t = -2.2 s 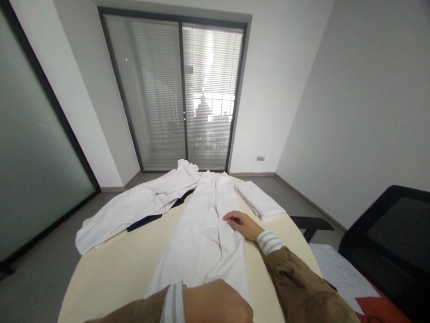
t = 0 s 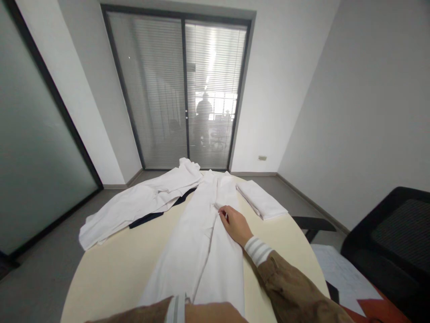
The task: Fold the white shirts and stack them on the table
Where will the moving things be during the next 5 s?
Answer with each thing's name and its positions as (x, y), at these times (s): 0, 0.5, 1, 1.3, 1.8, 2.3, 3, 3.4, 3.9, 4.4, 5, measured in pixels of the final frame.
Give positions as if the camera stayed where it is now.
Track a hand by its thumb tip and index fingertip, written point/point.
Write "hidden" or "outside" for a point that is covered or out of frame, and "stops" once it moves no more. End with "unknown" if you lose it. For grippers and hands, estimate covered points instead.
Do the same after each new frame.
white shirt: (207, 244) (206, 244) (206, 245) (212, 242) (212, 245) (212, 240) (217, 243) stops
right hand: (222, 214)/(219, 213) (219, 221)/(213, 221) (217, 221)/(215, 222) (217, 220)/(215, 221) (218, 218)/(214, 213) (213, 231)/(213, 212) (224, 230)/(219, 213) (225, 224)/(221, 213) (224, 225)/(221, 211) (224, 220)/(219, 211) (222, 216)/(217, 204)

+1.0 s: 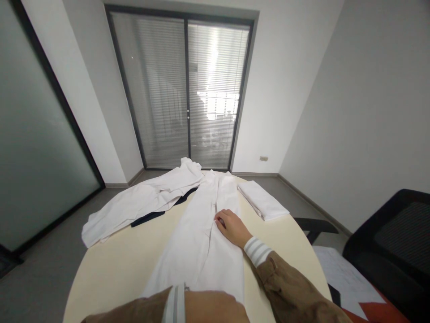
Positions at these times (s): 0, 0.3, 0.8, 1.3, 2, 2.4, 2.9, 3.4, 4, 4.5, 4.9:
white shirt: (207, 244) (213, 242) (213, 245) (212, 240) (218, 243) stops
right hand: (218, 221)/(216, 222) (218, 220)/(216, 221) (219, 218)/(215, 213) (214, 231)/(214, 212) (225, 230)/(220, 213) (226, 224)/(222, 213) (225, 225)/(222, 211) (225, 220)/(220, 211) (223, 216)/(218, 204) (219, 216)/(220, 203) (216, 220)/(218, 206)

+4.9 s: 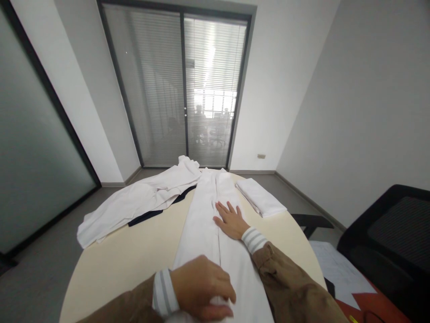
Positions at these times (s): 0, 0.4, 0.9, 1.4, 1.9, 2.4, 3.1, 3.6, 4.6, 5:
left hand: (227, 311)/(228, 302) outside/(213, 301) (221, 297)/(231, 256) outside/(244, 285) outside outside (216, 251)/(219, 237) (200, 203)/(201, 199) (195, 194)/(198, 189) (200, 192)/(197, 182)
right hand: (215, 217)/(216, 204) (214, 220)/(216, 204) (214, 218)/(215, 205) (215, 219)/(216, 203) (215, 221)/(214, 207) (215, 224)/(214, 205) (220, 214)/(219, 200) (233, 202)/(233, 196) (237, 196)/(238, 178) (240, 191)/(242, 174)

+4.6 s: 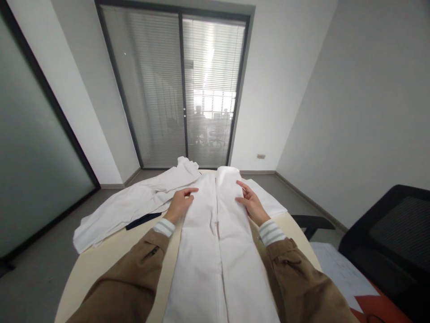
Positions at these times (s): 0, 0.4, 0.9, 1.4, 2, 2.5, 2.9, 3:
white shirt: (216, 244) (217, 245) (214, 245) (212, 253) (212, 254) (211, 262) (209, 266) (209, 266)
left hand: (194, 197)/(197, 191) (198, 195)/(195, 185) (187, 191)/(189, 184) (186, 206)/(191, 205) (193, 223)/(193, 221) (188, 231)/(191, 231) (190, 218)/(187, 208) (190, 216)/(186, 208)
right hand: (236, 199)/(237, 180) (239, 194)/(241, 176) (238, 202)/(242, 174) (243, 209)/(237, 193) (236, 220)/(230, 203) (252, 234)/(232, 214) (236, 207)/(238, 210) (238, 206)/(242, 210)

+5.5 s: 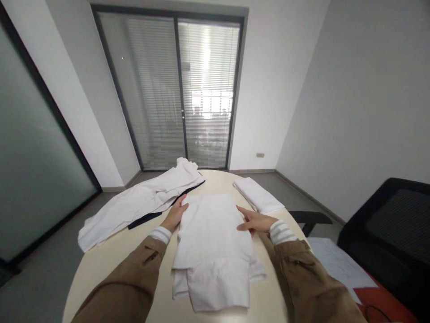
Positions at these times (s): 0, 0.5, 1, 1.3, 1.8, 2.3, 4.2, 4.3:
white shirt: (215, 247) (217, 248) (216, 256) (219, 243) (216, 250) (214, 246) (217, 254) (217, 254)
left hand: (190, 204)/(187, 195) (190, 206)/(186, 196) (183, 197)/(187, 195) (182, 197)/(187, 195) (190, 206)/(188, 196) (188, 206)/(186, 193) (187, 210)/(187, 205) (187, 210)/(187, 205)
right hand: (238, 232)/(230, 208) (238, 228)/(232, 212) (202, 244)/(195, 239) (179, 270)/(179, 266) (195, 260)/(184, 251) (237, 240)/(235, 204) unknown

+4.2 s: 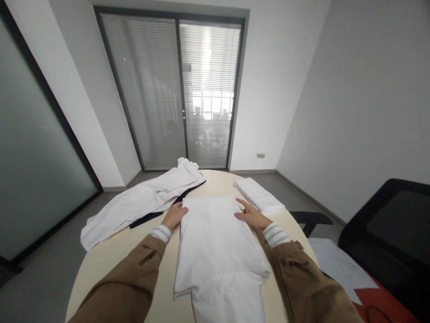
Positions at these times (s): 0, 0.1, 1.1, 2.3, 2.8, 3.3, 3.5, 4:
left hand: (188, 210)/(189, 205) (188, 210)/(189, 205) (191, 209)/(191, 199) (196, 210)/(197, 206) (195, 208)/(195, 201) (195, 208)/(194, 201) (194, 207)/(193, 201) (197, 212)/(199, 200)

